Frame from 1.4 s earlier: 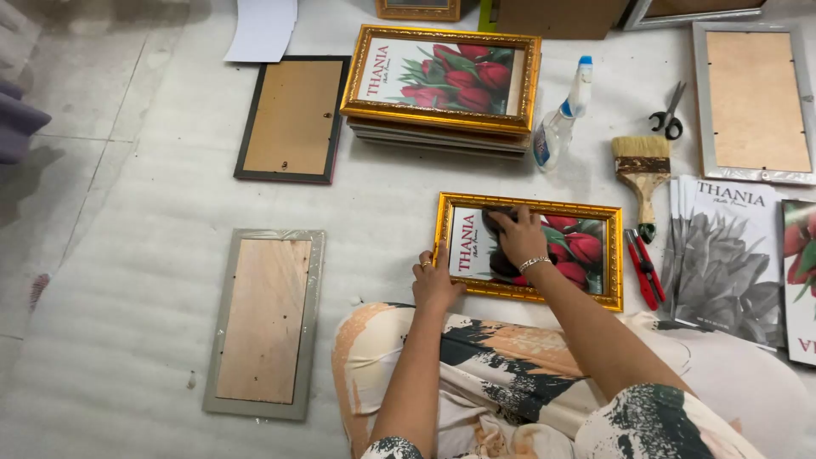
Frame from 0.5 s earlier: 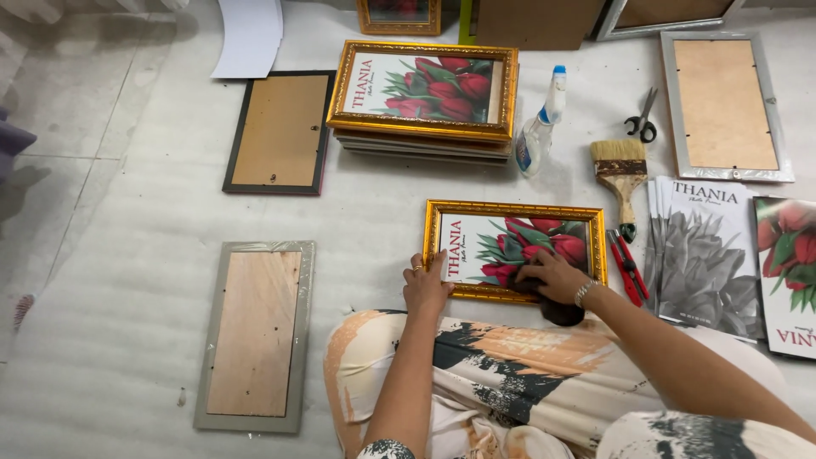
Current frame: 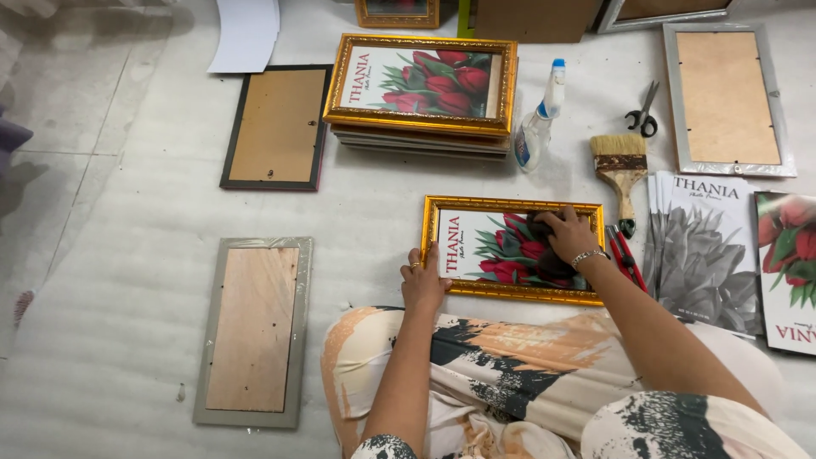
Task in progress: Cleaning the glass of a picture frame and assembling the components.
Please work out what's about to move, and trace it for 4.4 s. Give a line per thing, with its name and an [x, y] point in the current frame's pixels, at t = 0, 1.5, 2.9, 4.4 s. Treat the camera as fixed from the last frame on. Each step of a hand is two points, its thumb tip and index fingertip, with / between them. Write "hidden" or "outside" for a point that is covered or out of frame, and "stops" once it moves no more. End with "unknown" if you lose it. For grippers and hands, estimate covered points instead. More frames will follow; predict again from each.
dark cleaning cloth: [556, 255] [565, 249] [534, 250] [470, 287]
right hand: [550, 239]/[539, 219] [567, 234]/[568, 214] [531, 238]/[530, 219] [464, 281]/[451, 269]

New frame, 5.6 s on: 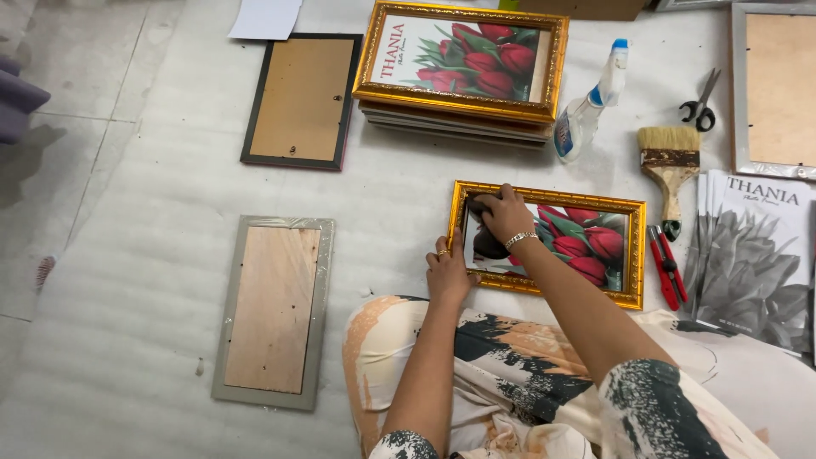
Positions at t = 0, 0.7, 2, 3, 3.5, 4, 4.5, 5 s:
dark cleaning cloth: [487, 229] [546, 234] [595, 239] [594, 247] [476, 246] [560, 252] [535, 267] [516, 266]
right hand: [485, 214]/[480, 200] [546, 222]/[536, 203] [601, 226]/[604, 204] [603, 237]/[600, 215] [480, 241]/[471, 220] [575, 243]/[568, 227] [538, 258]/[528, 242] [523, 256]/[516, 237]

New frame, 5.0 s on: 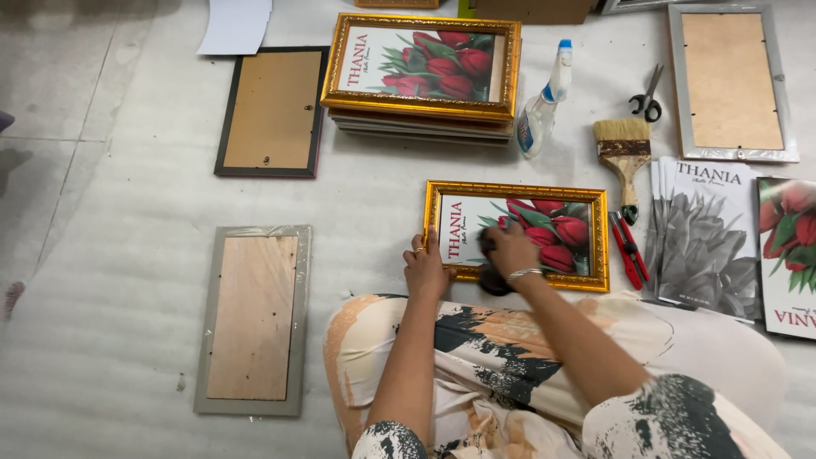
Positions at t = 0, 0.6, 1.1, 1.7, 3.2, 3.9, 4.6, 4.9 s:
dark cleaning cloth: [492, 263] [598, 281] [473, 272] [618, 274] [446, 249] [511, 239] [566, 235] [480, 240]
right hand: [498, 252]/[490, 235] [586, 264]/[567, 253] [467, 259]/[453, 245] [600, 258]/[581, 254] [447, 240]/[444, 224] [521, 225]/[531, 216] [570, 226]/[575, 206] [489, 226]/[498, 205]

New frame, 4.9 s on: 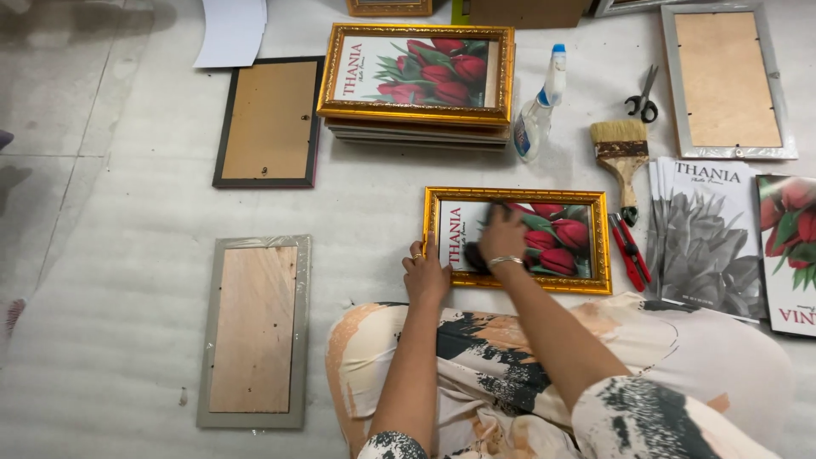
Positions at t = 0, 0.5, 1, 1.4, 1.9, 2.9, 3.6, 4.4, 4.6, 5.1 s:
dark cleaning cloth: [481, 245] [475, 238] [568, 242] [489, 241] [449, 250] [444, 253] [530, 272] [574, 272] [543, 273] [486, 271]
right hand: [490, 231]/[497, 209] [476, 224]/[469, 202] [580, 218]/[586, 220] [504, 222]/[523, 207] [452, 239]/[440, 221] [445, 243]/[441, 221] [543, 245]/[545, 238] [574, 257]/[561, 239] [540, 256]/[531, 243] [482, 260]/[467, 252]

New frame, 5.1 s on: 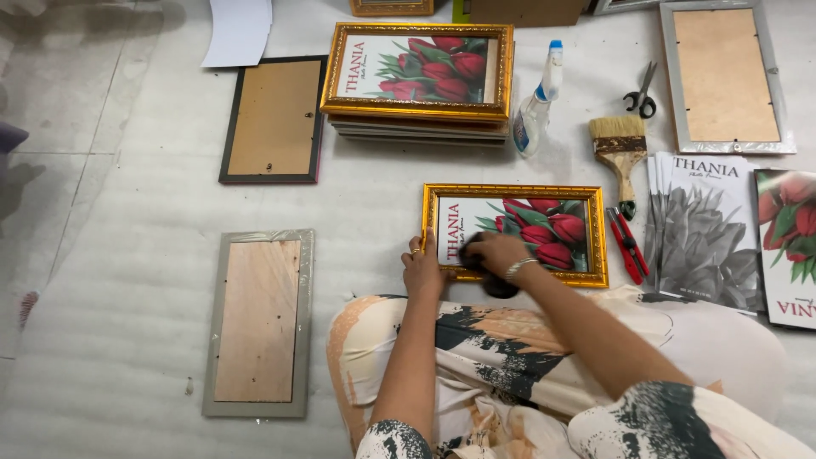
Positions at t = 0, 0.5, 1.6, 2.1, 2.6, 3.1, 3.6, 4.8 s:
dark cleaning cloth: [488, 270] [557, 277] [450, 257] [560, 245] [442, 241] [555, 237] [442, 233] [452, 251]
left hand: [446, 273]/[427, 230] [455, 273]/[427, 230] [442, 272]/[425, 230] [452, 274]/[423, 232] [443, 276]/[424, 233] [463, 275]/[425, 233] [458, 273]/[424, 233] [441, 269]/[422, 232]
right hand: [484, 259]/[469, 252] [546, 263]/[530, 254] [444, 245]/[450, 233] [572, 224]/[571, 218] [437, 234]/[440, 211] [559, 225]/[571, 212] [443, 220]/[441, 200] [450, 238]/[451, 217]

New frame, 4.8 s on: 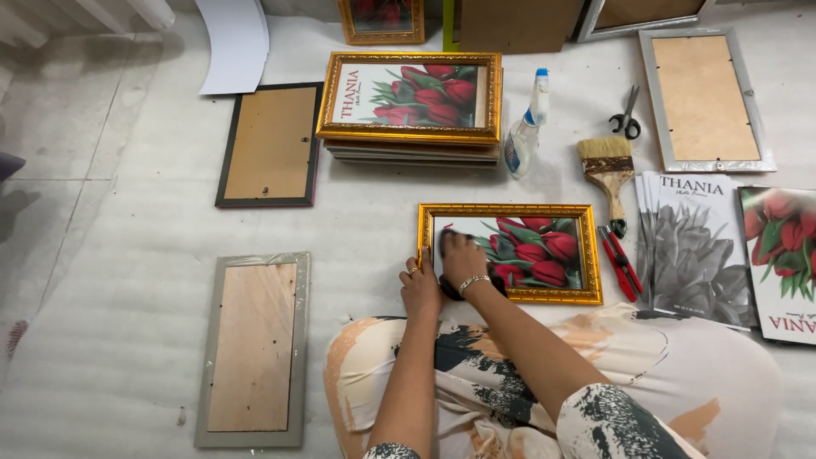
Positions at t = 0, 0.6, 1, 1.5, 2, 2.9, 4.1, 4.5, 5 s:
dark cleaning cloth: [451, 268] [545, 278] [457, 278] [572, 285] [456, 283] [471, 286] [475, 267] [541, 255] [440, 250]
right hand: [449, 255]/[450, 234] [564, 251]/[572, 249] [455, 265]/[450, 254] [570, 268]/[557, 251] [455, 274]/[442, 267] [465, 270]/[448, 266] [471, 259]/[471, 242] [544, 244]/[560, 228] [438, 242]/[440, 220]

